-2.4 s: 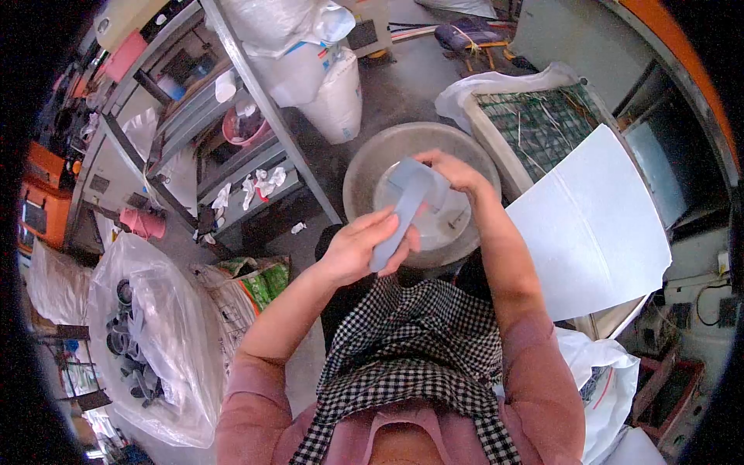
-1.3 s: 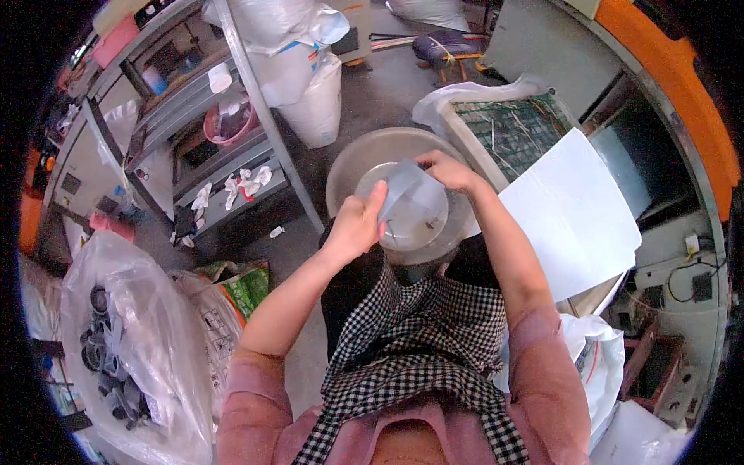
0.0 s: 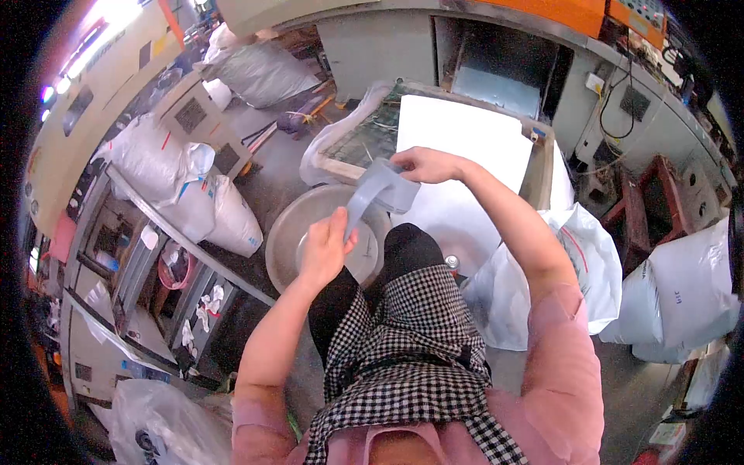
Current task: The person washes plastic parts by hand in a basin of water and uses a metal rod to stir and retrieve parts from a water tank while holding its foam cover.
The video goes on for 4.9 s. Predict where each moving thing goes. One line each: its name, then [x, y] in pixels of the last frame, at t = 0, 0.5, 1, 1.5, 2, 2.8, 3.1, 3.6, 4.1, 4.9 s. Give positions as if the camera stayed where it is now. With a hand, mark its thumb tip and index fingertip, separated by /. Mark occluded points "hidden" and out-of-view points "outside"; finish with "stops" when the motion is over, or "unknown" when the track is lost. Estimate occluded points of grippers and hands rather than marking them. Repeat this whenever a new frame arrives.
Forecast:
grey plastic cup-shaped part with hook: [382, 192] [439, 176] [502, 135] [554, 154] [480, 177] [475, 170] stops
white foam cover sheet: [459, 169] [459, 169] [459, 169] [448, 187] [432, 208] [438, 198] stops
long metal rod: hidden hidden hidden hidden [493, 208] [551, 165] [580, 179] [557, 180] [553, 179] [492, 170]
grey plastic cup-shaped part with hook: hidden hidden hidden [490, 163] [490, 163] [490, 163] [490, 163] [479, 158] [463, 153] hidden
left hand: [342, 209]/[352, 240] [445, 208]/[442, 198] [445, 102]/[461, 111] [476, 152]/[475, 139] [459, 175]/[463, 165] [458, 177]/[461, 166] [458, 177]/[459, 167] [452, 179]/[454, 169] [453, 181]/[457, 170] [454, 170]/[453, 169]
right hand: [397, 181]/[390, 175] [444, 165]/[432, 152] [519, 128]/[519, 121] [561, 158]/[567, 166] [491, 187]/[498, 191] [585, 176]/[583, 174] [618, 200]/[618, 197] [572, 192]/[572, 191] [577, 194]/[577, 191] [494, 173]/[494, 175]

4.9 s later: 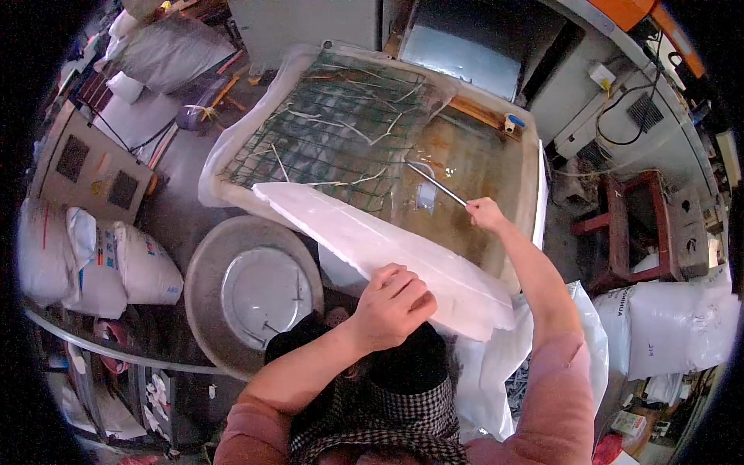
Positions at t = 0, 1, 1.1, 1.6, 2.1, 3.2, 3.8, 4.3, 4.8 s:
grey plastic cup-shaped part with hook: [425, 195] [419, 186] [403, 178] hidden hidden hidden hidden hidden hidden
white foam cover sheet: [386, 258] [395, 268] [392, 267] [384, 257] [379, 270] [373, 267] [374, 265] [371, 278] [370, 286]
long metal rod: [465, 205] [543, 252] [535, 244] [473, 206] [526, 227] [515, 217] [483, 207] [452, 197] [497, 221]
left hand: [426, 307]/[423, 302] [413, 313]/[422, 305] [414, 314]/[423, 306] [413, 311]/[419, 301] [416, 322]/[421, 318] [409, 325]/[415, 320] [406, 323]/[411, 316] [415, 337]/[419, 337] [417, 352]/[419, 346]
right hand: [466, 207]/[466, 206] [575, 276]/[572, 270] [561, 264]/[558, 259] [469, 209]/[468, 205] [559, 248]/[556, 242] [541, 229]/[539, 226] [488, 211]/[488, 211] [453, 201]/[454, 201] [538, 233]/[535, 234]

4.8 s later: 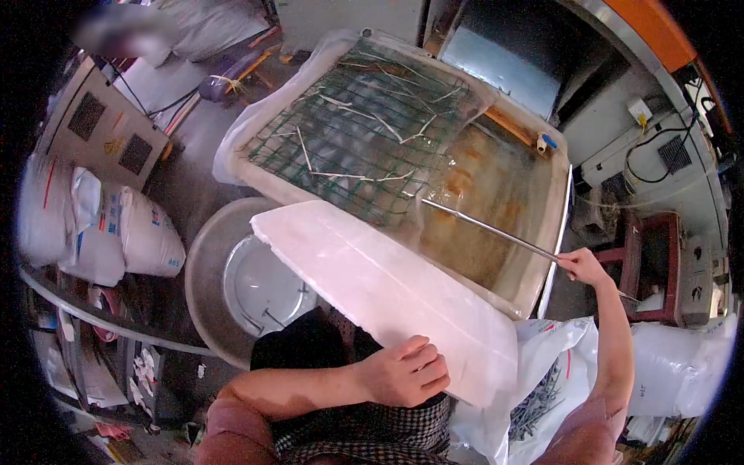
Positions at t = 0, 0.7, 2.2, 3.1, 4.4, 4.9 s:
white foam cover sheet: [389, 298] [384, 290] [396, 290] [396, 288] [408, 295] [411, 291]
long metal rod: [523, 244] [492, 245] [495, 255] [517, 251] [528, 247] [513, 227]
left hand: [432, 376]/[436, 371] [425, 375]/[430, 368] [426, 366]/[433, 360] [426, 362]/[433, 355] [441, 358]/[440, 355] [448, 350]/[453, 345]
right hand: [560, 262]/[557, 262] [524, 257]/[521, 253] [519, 263]/[518, 260] [555, 269]/[556, 269] [536, 256]/[536, 256] [507, 227]/[507, 222]

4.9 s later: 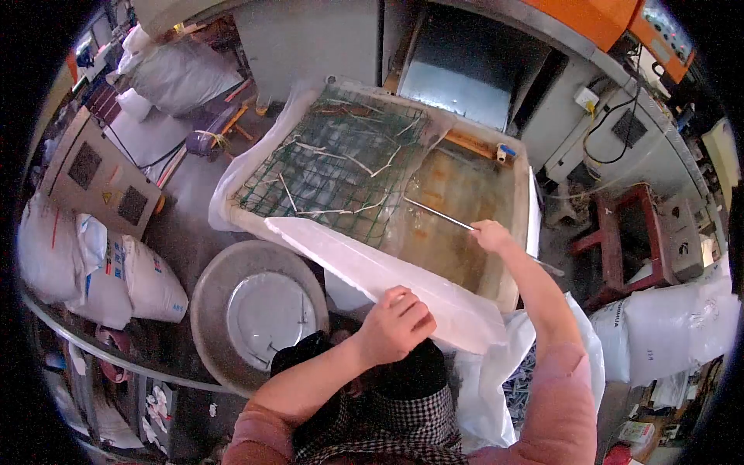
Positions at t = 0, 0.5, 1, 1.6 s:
white foam cover sheet: [384, 282] [423, 316] [434, 325] [431, 331]
long metal rod: [477, 230] [607, 247] [595, 258] [592, 264]
left hand: [423, 328]/[426, 322] [489, 307]/[487, 294] [511, 302]/[509, 289] [507, 313]/[506, 299]
right hand: [470, 231]/[471, 228] [625, 250]/[624, 250] [571, 271]/[572, 269] [554, 290]/[555, 288]

